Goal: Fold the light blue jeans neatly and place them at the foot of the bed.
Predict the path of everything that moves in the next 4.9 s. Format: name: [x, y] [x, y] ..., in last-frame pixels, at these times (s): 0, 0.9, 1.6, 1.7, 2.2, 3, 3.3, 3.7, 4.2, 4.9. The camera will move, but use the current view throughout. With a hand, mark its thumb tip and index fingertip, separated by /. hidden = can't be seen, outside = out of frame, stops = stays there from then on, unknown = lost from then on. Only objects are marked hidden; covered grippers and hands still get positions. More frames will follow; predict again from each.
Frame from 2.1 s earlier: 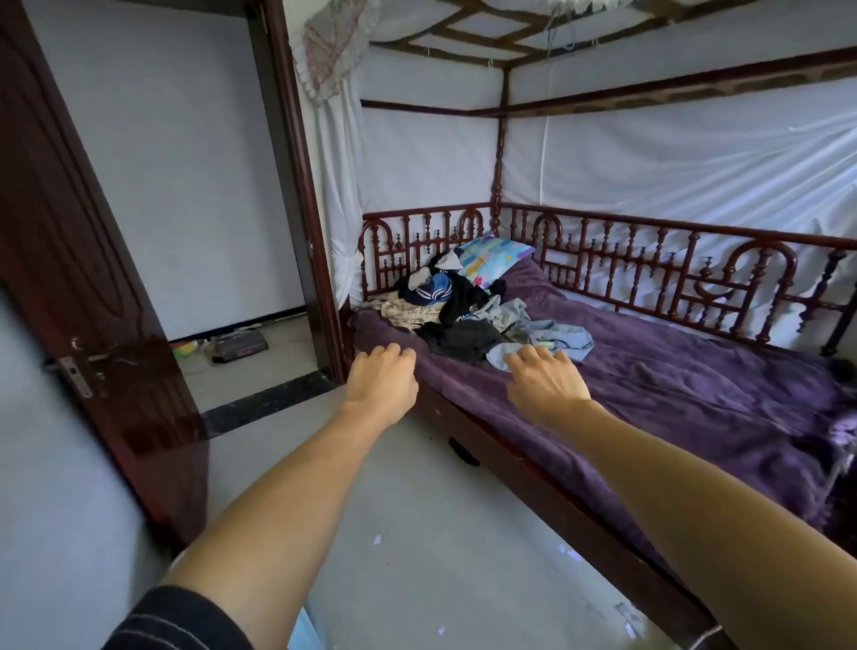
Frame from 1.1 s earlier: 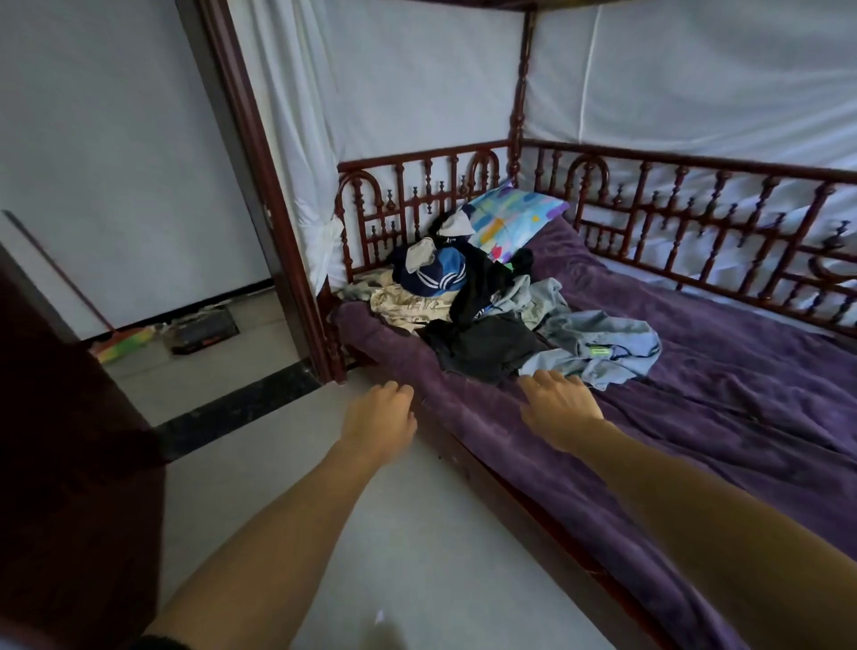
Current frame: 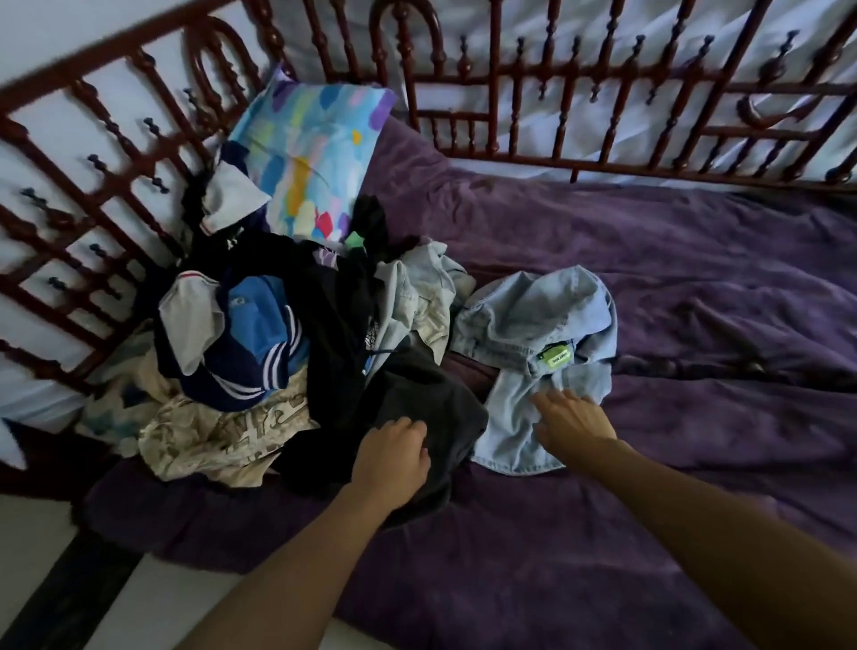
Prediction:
light blue jeans: [538, 351] [529, 345] [531, 373] [530, 375] [415, 420] [345, 585] [370, 531] [534, 491] [831, 593] outside
left hand: [427, 440]/[423, 433] [469, 371]/[477, 339] [430, 347]/[449, 336] [428, 323]/[443, 312] [273, 229]/[265, 200] outside outside [604, 217]/[622, 229] outside outside
right hand: [537, 419]/[535, 394] [528, 365]/[529, 376] [599, 401]/[610, 386] [631, 376]/[636, 357] [620, 436]/[627, 411] unknown

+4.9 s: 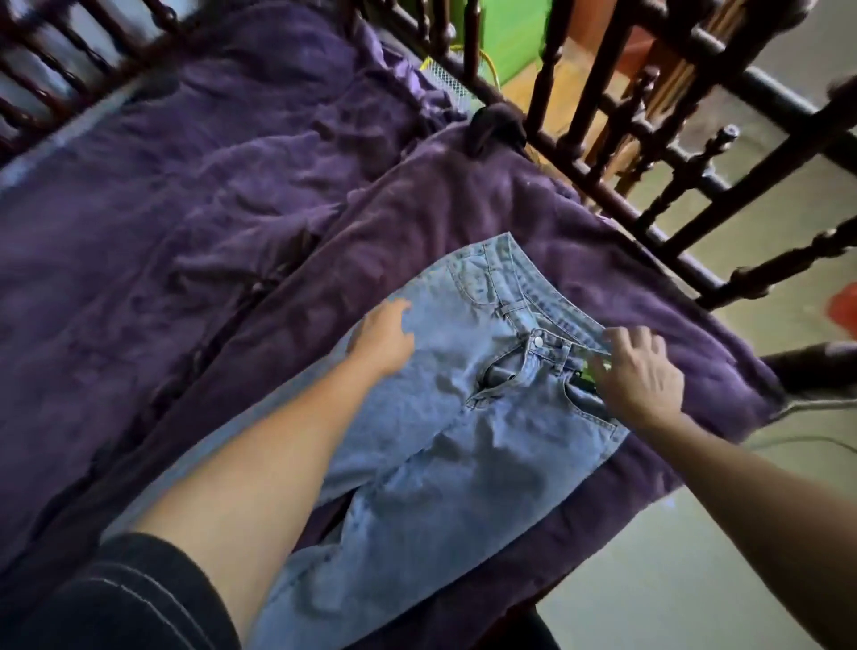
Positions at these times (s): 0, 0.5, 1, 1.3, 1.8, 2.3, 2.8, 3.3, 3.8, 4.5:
light blue jeans: [408, 462] [387, 483] [290, 525] [201, 552] [241, 526] [260, 522] [289, 499] [241, 519] [265, 539] [258, 543]
left hand: [408, 336]/[405, 305] [121, 585]/[106, 571] [133, 583]/[123, 567] outside/[11, 631] outside outside outside outside outside outside
right hand: [593, 354]/[611, 339] [303, 432]/[306, 411] [253, 458]/[265, 442] [211, 442]/[236, 432] [213, 476]/[207, 446] [276, 619]/[311, 590] [289, 573]/[288, 553] [257, 545]/[266, 530] [279, 598]/[288, 555] [260, 616]/[240, 603]

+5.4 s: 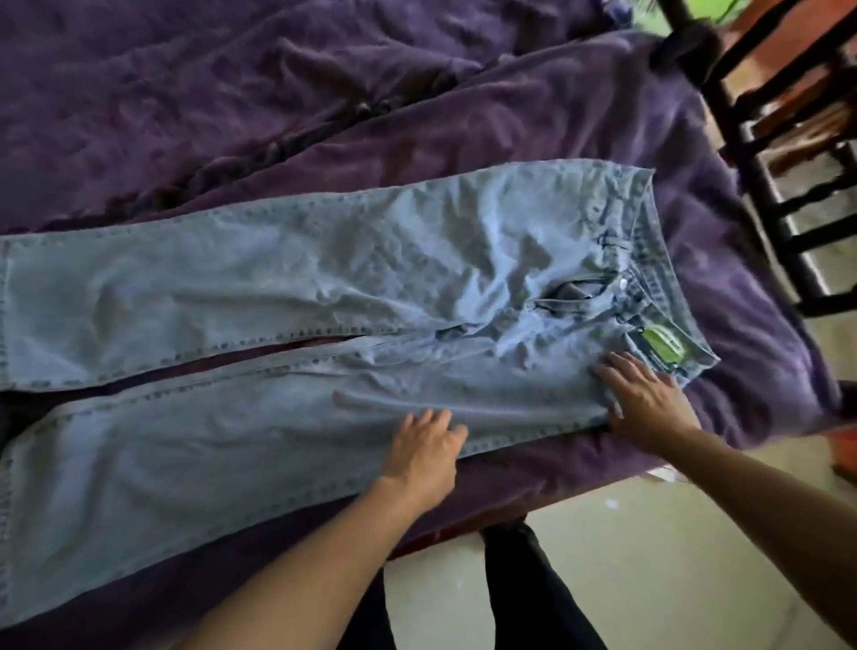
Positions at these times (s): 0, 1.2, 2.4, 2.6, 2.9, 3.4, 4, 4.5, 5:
light blue jeans: [355, 342] [405, 260] [247, 287] [236, 278] [318, 265] [268, 235] [439, 256] [432, 255] [379, 246]
left hand: [443, 448]/[453, 432] [355, 198]/[361, 202] outside outside [48, 296]/[6, 307] [128, 217]/[100, 212] [347, 311]/[328, 276] [439, 293]/[445, 259] [321, 304]/[319, 295]
right hand: [606, 412]/[594, 358] [585, 175]/[580, 156] [317, 264]/[312, 250] [287, 205]/[295, 204] [224, 300]/[208, 265] [293, 280]/[298, 247] [489, 286]/[486, 256] [603, 220]/[626, 234] [418, 195]/[428, 181]

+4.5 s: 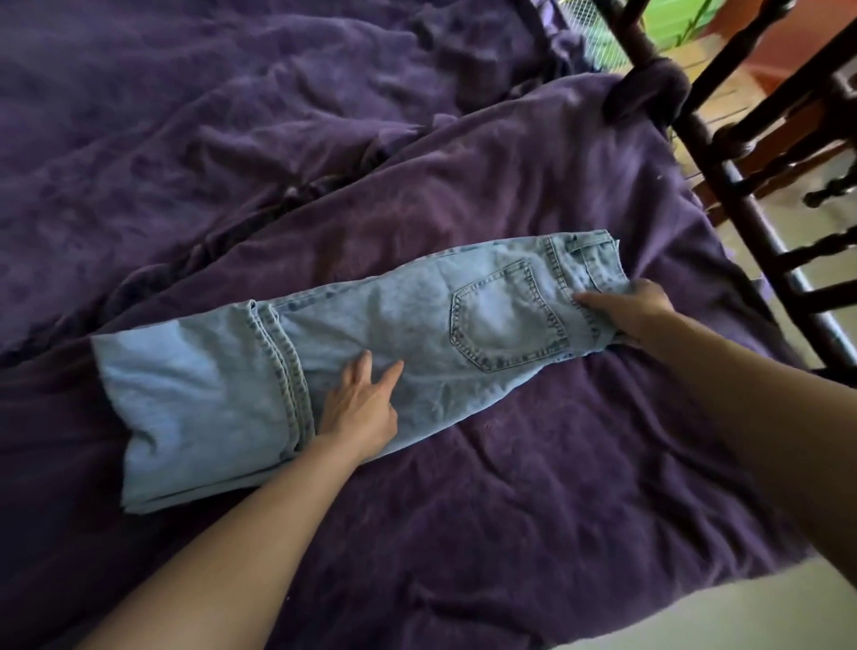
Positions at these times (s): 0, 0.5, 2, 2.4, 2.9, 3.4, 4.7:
light blue jeans: [382, 348] [237, 394] [3, 466] [114, 434] [97, 444] [75, 454] [708, 329]
left hand: [389, 399]/[395, 355] [243, 443]/[245, 427] [24, 507]/[33, 491] [182, 397]/[169, 348] [182, 492]/[157, 410] [161, 424]/[138, 387] [663, 402]/[622, 343]
right hand: [570, 295]/[602, 303] [330, 318]/[344, 296] [118, 434]/[125, 417] [205, 370]/[213, 318] [217, 490]/[239, 414] [212, 410]/[246, 359] [699, 342]/[707, 300]

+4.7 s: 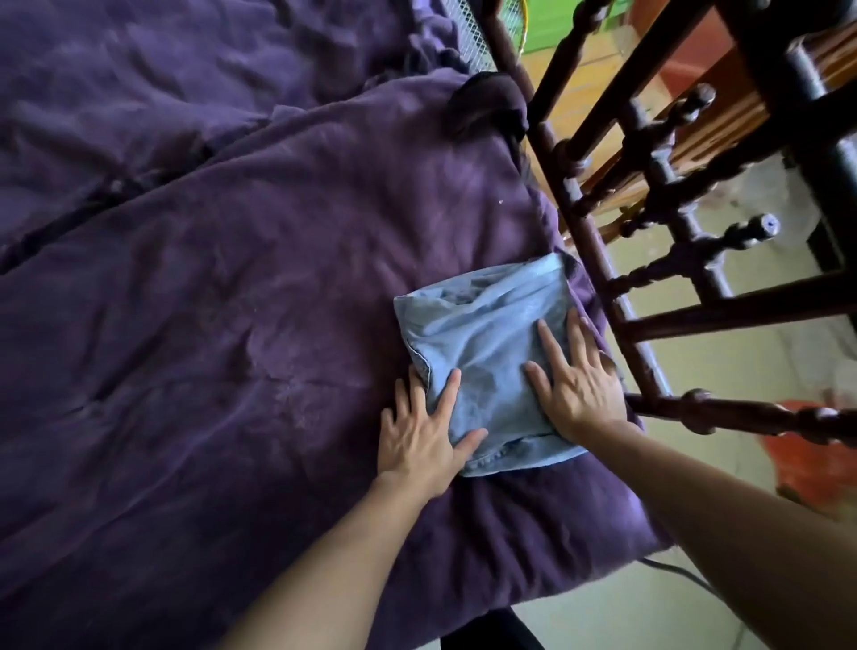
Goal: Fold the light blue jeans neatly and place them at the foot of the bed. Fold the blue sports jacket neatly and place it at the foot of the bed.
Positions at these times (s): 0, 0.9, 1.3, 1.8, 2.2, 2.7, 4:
light blue jeans: [495, 365] [437, 468] stops
left hand: [482, 427]/[452, 365] outside unknown
right hand: [528, 365]/[546, 321] outside outside outside outside outside unknown

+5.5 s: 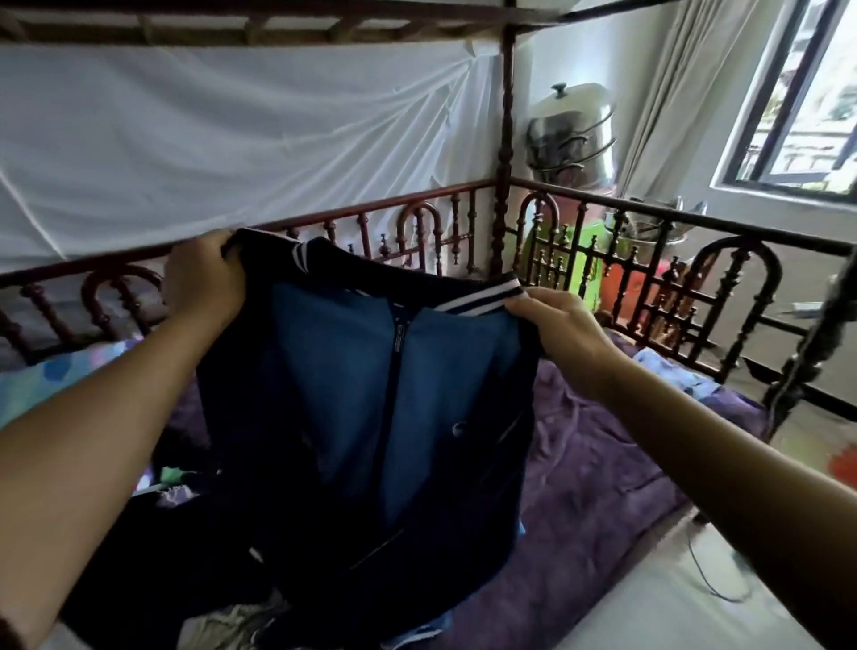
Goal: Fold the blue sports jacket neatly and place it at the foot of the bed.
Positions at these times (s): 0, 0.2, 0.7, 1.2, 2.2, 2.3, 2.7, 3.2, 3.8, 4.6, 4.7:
blue sports jacket: [375, 436] [439, 461] [530, 422] [578, 410] [557, 452] [551, 448] [546, 457] [528, 454] [535, 445] [549, 446] [553, 442]
left hand: [235, 244]/[234, 252] [327, 288]/[323, 292] [466, 307]/[471, 306] [547, 320]/[550, 322] [484, 469]/[482, 470] [462, 438]/[455, 437] [433, 455]/[411, 460] [403, 419]/[388, 420] [500, 530]/[489, 537] [547, 604]/[521, 606] [534, 595]/[522, 587]
right hand: [504, 303]/[494, 318] [555, 358]/[557, 378] [626, 359]/[634, 364] [660, 377]/[668, 383] [540, 432]/[531, 430] [527, 412]/[523, 410] [499, 376]/[497, 368] [498, 389]/[486, 372] [573, 499]/[558, 486] [675, 495]/[657, 489] [665, 482]/[657, 478]

